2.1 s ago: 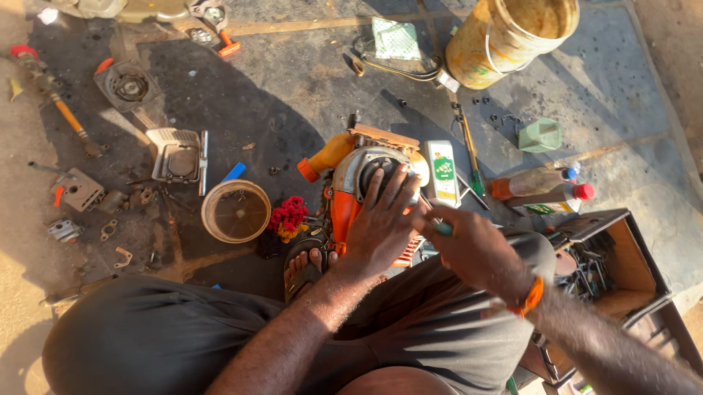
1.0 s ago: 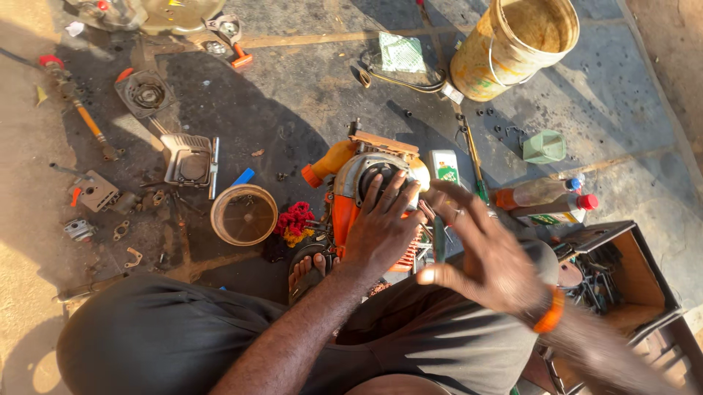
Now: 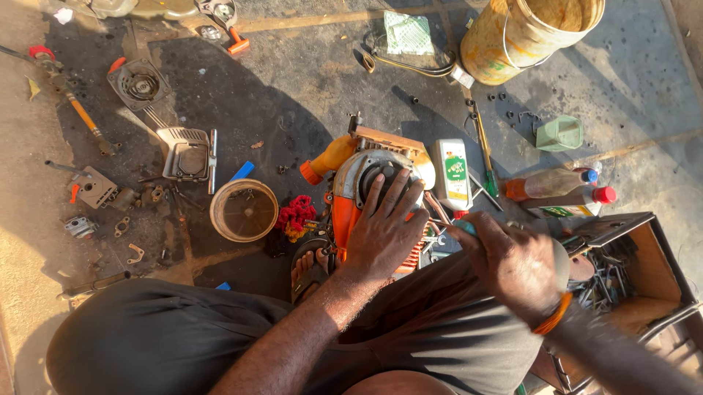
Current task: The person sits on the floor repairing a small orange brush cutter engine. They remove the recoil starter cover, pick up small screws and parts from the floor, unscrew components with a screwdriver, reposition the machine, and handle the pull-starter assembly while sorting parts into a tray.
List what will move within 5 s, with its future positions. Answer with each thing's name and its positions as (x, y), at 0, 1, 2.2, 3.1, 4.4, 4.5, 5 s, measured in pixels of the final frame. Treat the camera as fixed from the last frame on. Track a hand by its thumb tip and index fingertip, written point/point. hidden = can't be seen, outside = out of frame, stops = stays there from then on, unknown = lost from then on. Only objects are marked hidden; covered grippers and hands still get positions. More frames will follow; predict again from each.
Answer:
teal-handled screwdriver: (459, 225) (441, 226) (491, 243) (434, 216) (472, 226) (476, 225) (470, 237)
left hand: (421, 223)/(414, 218) (421, 222)/(414, 213) (417, 224)/(416, 211) (383, 203)/(376, 176) (409, 213)/(395, 183) stops
right hand: (456, 230)/(470, 222) (479, 241)/(444, 219) (475, 247)/(476, 222) (417, 225)/(419, 215) (471, 233)/(462, 216) (472, 233)/(464, 217) (477, 242)/(450, 221)

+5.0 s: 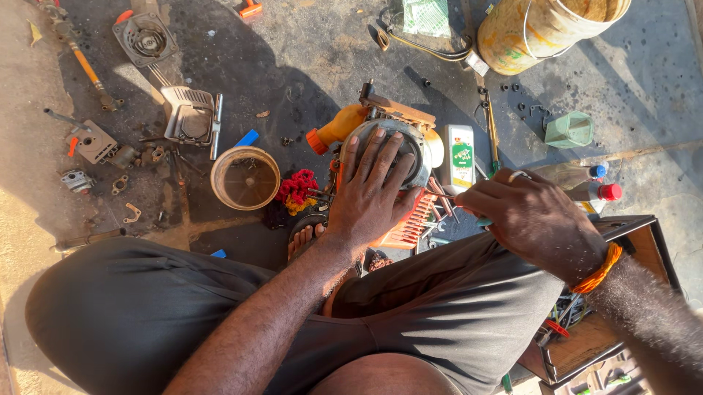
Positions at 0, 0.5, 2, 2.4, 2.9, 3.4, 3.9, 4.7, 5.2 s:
teal-handled screwdriver: (477, 215) (461, 205) (474, 209) (466, 214) (456, 218) (444, 222) (452, 199) (454, 213) (446, 214)
left hand: (419, 191)/(406, 157) (415, 195)/(404, 152) (424, 199)/(427, 171) (425, 201)/(434, 187) (433, 201)/(435, 169) (429, 204)/(442, 180) (422, 206)/(426, 189) (422, 208)/(428, 188) (422, 207)/(418, 196)
right hand: (484, 221)/(459, 197) (468, 208)/(443, 189) (470, 215)/(470, 171) (439, 264)/(442, 183) (481, 226)/(452, 203) (421, 217)/(424, 187) (440, 189)/(432, 193) (474, 230)/(441, 200) (438, 225)/(453, 210)

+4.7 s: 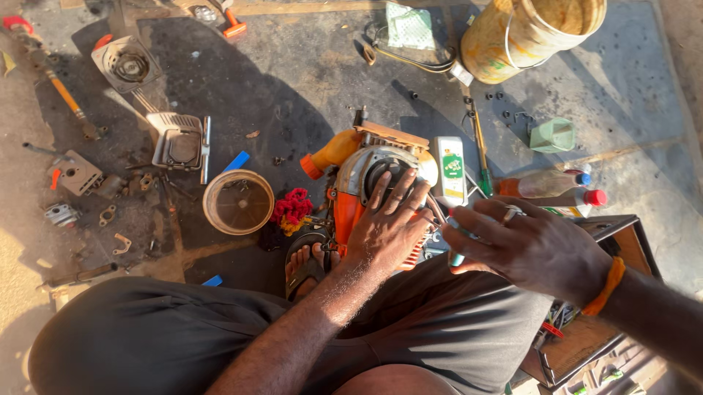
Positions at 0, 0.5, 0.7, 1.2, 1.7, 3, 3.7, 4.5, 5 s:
teal-handled screwdriver: (455, 237) (447, 239) (449, 238) (456, 214) (464, 229) (456, 222) (461, 220) (460, 231) (458, 225)
left hand: (421, 228)/(425, 208) (421, 227)/(416, 216) (427, 224)/(431, 186) (428, 225)/(430, 191) (424, 226)/(427, 204) (426, 219)/(436, 197) (420, 225)/(417, 212) (422, 220)/(424, 199) (421, 219)/(421, 206)
right hand: (475, 253)/(442, 226) (440, 250)/(453, 234) (446, 254)/(445, 225) (433, 220)/(427, 221) (488, 190)/(467, 185) (433, 233)/(417, 219) (471, 205)/(469, 181) (462, 233)/(454, 227) (447, 243)/(445, 241)

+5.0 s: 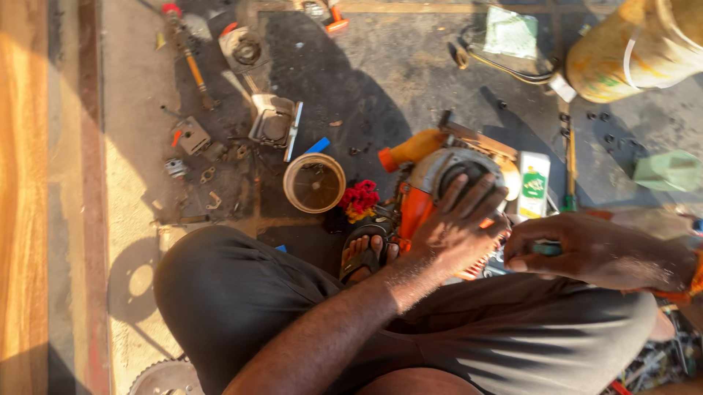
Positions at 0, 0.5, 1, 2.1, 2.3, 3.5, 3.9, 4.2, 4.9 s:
teal-handled screwdriver: (538, 247) (554, 244) (552, 239) (552, 270) (555, 261) (541, 260) (561, 264) (522, 245) (512, 260)
left hand: (495, 232)/(498, 219) (497, 240)/(498, 225) (477, 236)/(493, 222) (495, 234)/(494, 219) (496, 234)/(496, 219) (493, 240)/(505, 220) (492, 241)/(503, 222) (489, 242)/(493, 221) (495, 240)/(500, 221)
right hand: (523, 262)/(519, 261) (527, 245)/(528, 233) (543, 224)/(542, 219) (551, 291)/(562, 249) (547, 278)/(570, 253) (520, 242)/(504, 239) (530, 251)/(576, 212) (511, 277)/(520, 269) (493, 257)/(500, 244)

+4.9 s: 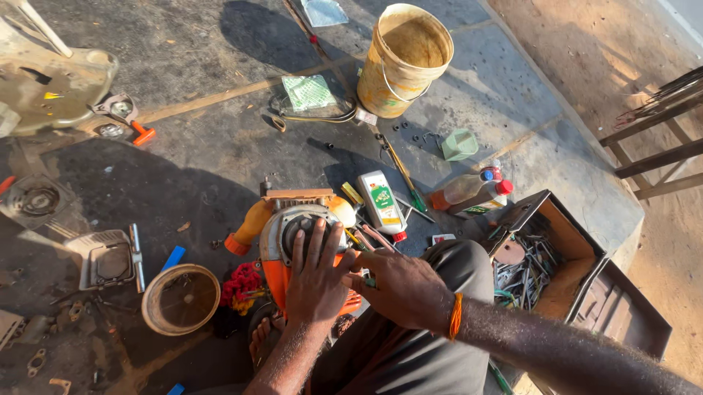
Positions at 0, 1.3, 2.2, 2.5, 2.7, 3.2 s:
teal-handled screwdriver: (366, 278) (364, 241) hidden hidden hidden hidden
left hand: (355, 266)/(350, 249) (353, 259)/(347, 250) (266, 242)/(258, 258) (249, 226)/(254, 244) (240, 226)/(249, 244) (228, 226)/(246, 238)
right hand: (349, 285)/(354, 270) (366, 240)/(362, 236) (349, 259)/(336, 251) (360, 249)/(353, 228) (357, 248)/(353, 225) (358, 254)/(354, 221)

